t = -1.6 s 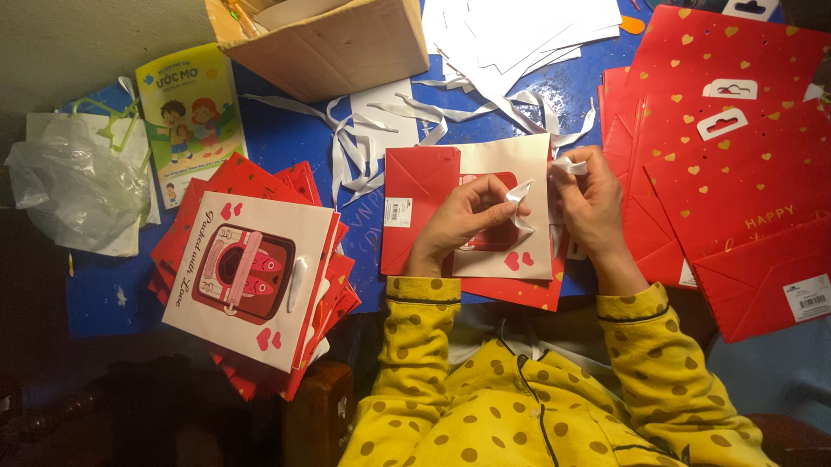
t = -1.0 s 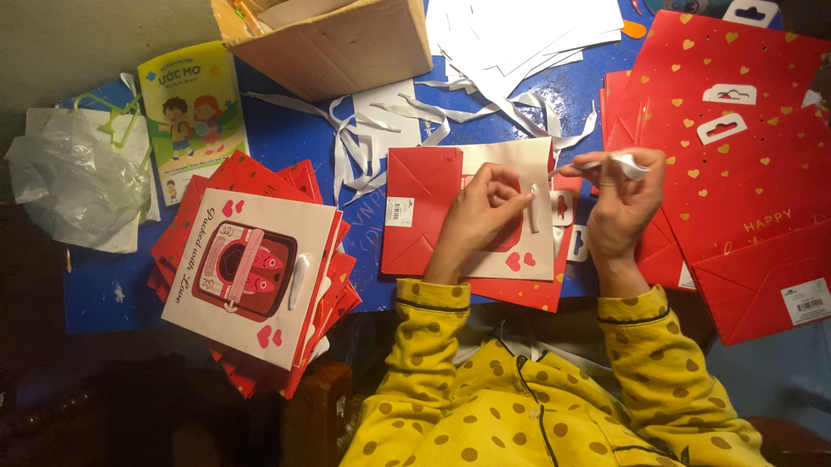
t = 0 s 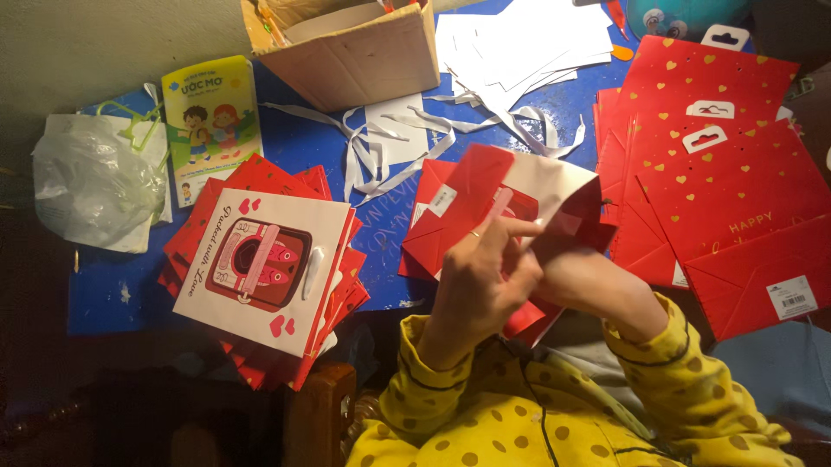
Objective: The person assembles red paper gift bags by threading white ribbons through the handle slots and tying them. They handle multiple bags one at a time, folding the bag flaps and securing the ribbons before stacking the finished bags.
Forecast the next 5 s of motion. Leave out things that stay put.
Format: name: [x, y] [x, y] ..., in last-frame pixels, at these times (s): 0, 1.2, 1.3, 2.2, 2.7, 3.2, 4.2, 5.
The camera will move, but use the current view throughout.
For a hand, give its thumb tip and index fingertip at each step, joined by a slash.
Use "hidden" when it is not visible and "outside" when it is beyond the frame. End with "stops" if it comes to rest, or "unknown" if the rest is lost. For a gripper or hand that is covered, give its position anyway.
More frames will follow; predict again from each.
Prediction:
red and cream paper gift bag: [509, 233] [503, 220] [487, 219] [472, 227] [475, 224] [477, 214] [469, 214] [469, 213]
white ribbon handle: [549, 136] [549, 136] [549, 136] [549, 136] [553, 148] [585, 172] [601, 189] [601, 194]
left hand: [533, 254]/[533, 229] [522, 322]/[504, 328] [537, 265]/[532, 263] [534, 224]/[520, 209] [531, 224]/[519, 217] [532, 214]/[522, 208] [511, 227]/[495, 231] [515, 231]/[509, 231]
right hand: [531, 282]/[537, 279] [593, 246]/[585, 230] [579, 249]/[570, 236] [594, 174]/[591, 162] [586, 123]/[595, 126] [653, 161]/[666, 156] [529, 238]/[529, 231] [527, 235]/[527, 229]

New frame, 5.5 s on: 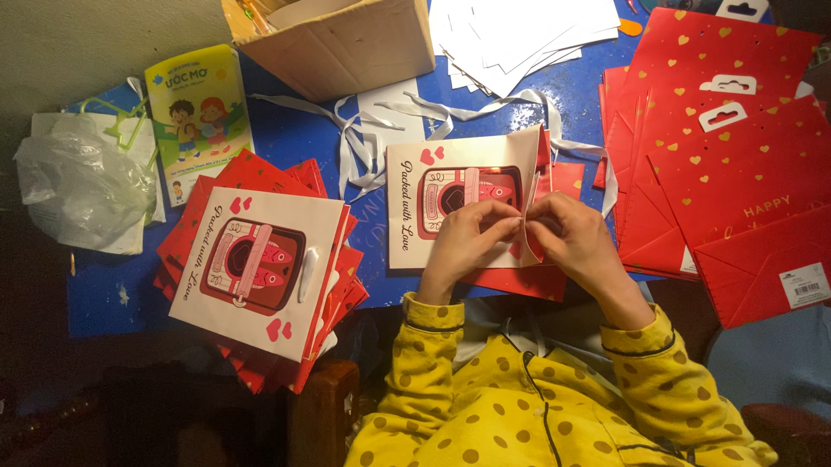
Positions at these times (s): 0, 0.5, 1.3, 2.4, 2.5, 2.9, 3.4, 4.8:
white ribbon handle: [609, 179] [608, 178] [585, 192] [525, 215] [523, 212] [524, 213] [512, 202] [514, 226]
left hand: [518, 221]/[518, 217] [499, 203]/[499, 203] [511, 209]/[509, 211] [501, 197]/[495, 201] [500, 194]/[492, 197] [511, 198]/[499, 199] [519, 208]/[505, 203] [526, 228]/[521, 206]
right hand: [532, 223]/[533, 214] [533, 218]/[531, 210] [560, 212]/[556, 204] [542, 222]/[552, 216] stops

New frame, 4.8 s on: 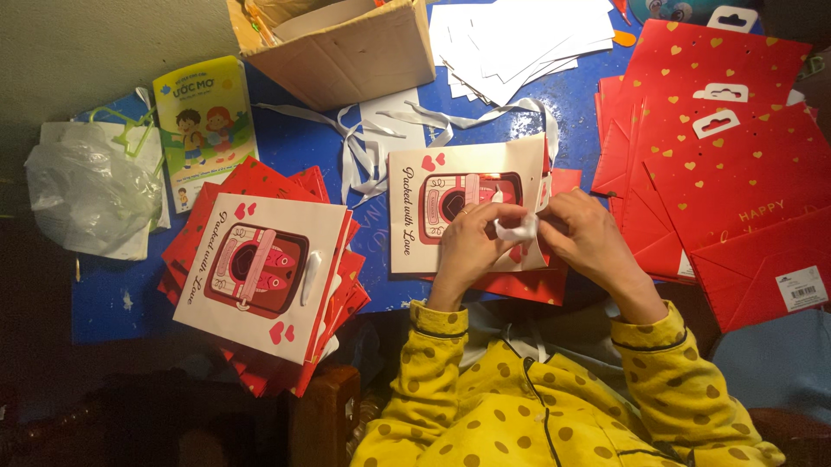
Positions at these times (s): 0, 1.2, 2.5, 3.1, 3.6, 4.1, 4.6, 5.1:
white ribbon handle: [514, 232] [481, 198] [479, 183] [467, 175] [503, 181] [498, 207] [492, 216] [492, 257]
left hand: [525, 234]/[521, 212] [511, 208]/[504, 205] [531, 215]/[512, 213] [527, 212]/[519, 210] [512, 200]/[490, 193] [491, 195]/[452, 191] [482, 159]/[478, 110] [516, 164]/[516, 149]
right hand: [540, 225]/[547, 220] [538, 228]/[540, 222] [542, 221]/[535, 204] [544, 225]/[535, 211] [543, 226]/[535, 216] [545, 226]/[533, 216] [556, 240]/[528, 239] [550, 207]/[569, 154]

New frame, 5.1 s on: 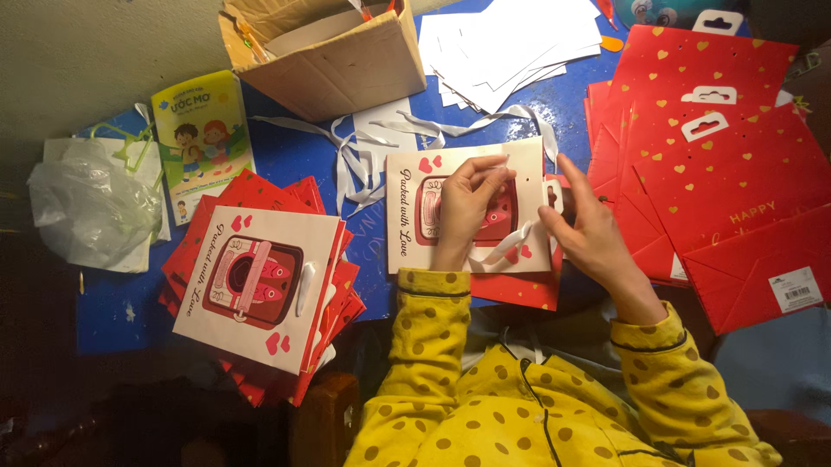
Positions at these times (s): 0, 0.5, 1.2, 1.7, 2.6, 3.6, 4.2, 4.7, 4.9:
white ribbon handle: [487, 261] [485, 261] [487, 260] [485, 262] [488, 261] [482, 256] [492, 248] [492, 242] [492, 240]
left hand: [507, 167]/[507, 153] [517, 177]/[520, 171] [519, 192]/[512, 191] [521, 187]/[520, 187] [525, 187]/[523, 184] [517, 183]/[522, 175] [519, 184]/[524, 177] stops
right hand: [543, 210]/[560, 156] [541, 189]/[541, 160] [541, 195]/[537, 168] [561, 195]/[536, 180] [543, 188]/[548, 183] [531, 204]/[534, 176] [547, 190]/[543, 173] [546, 192]/[547, 184] [546, 193]/[545, 176]

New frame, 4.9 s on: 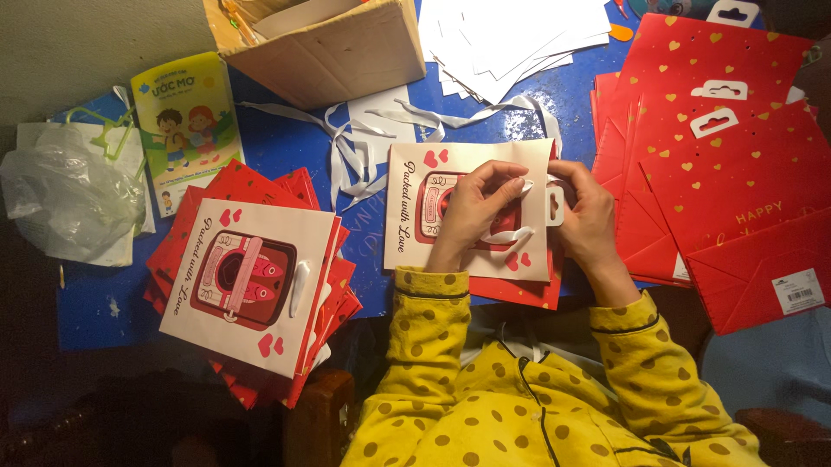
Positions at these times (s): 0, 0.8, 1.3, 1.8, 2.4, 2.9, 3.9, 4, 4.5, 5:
white ribbon handle: [491, 235] [493, 229] [496, 227] [501, 220] [507, 216] [507, 214] [514, 207] stops
right hand: [546, 187]/[546, 170] [533, 195]/[539, 175] [541, 194]/[545, 186] [538, 199]/[548, 169] [557, 177]/[562, 172] [536, 198]/[544, 187] [537, 199]/[544, 178] [538, 196]/[543, 179] [546, 196]/[548, 184] [546, 195]/[549, 182]

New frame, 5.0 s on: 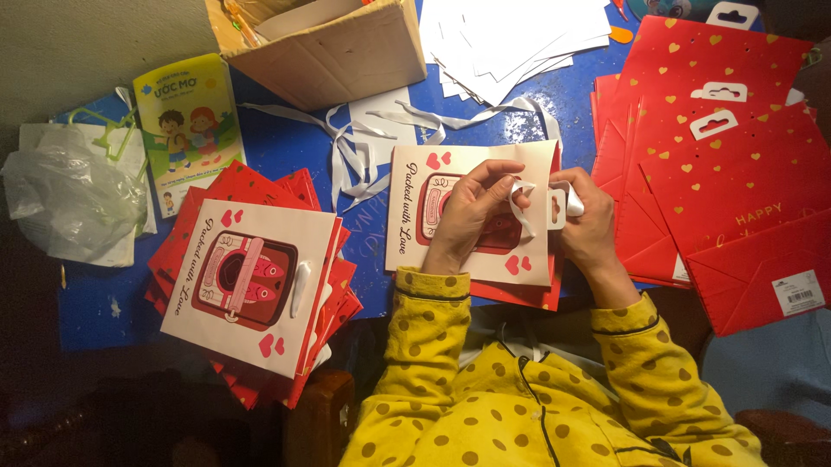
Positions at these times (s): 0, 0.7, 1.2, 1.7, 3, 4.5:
red and cream paper gift bag: [471, 211] [471, 212] [471, 212] [471, 211] [466, 211] [505, 224]
white ribbon handle: [517, 208] [520, 208] [529, 204] [552, 192] [534, 224] hidden
left hand: [509, 180]/[521, 172] [524, 183]/[532, 174] [528, 186]/[534, 170] [557, 226]/[537, 161] [536, 229]/[548, 179] [533, 266]/[552, 223]
right hand: [547, 197]/[550, 184] [565, 177]/[570, 178] [573, 174]/[576, 176] [584, 174]/[586, 173] [541, 217]/[520, 187] [534, 227]/[510, 226]

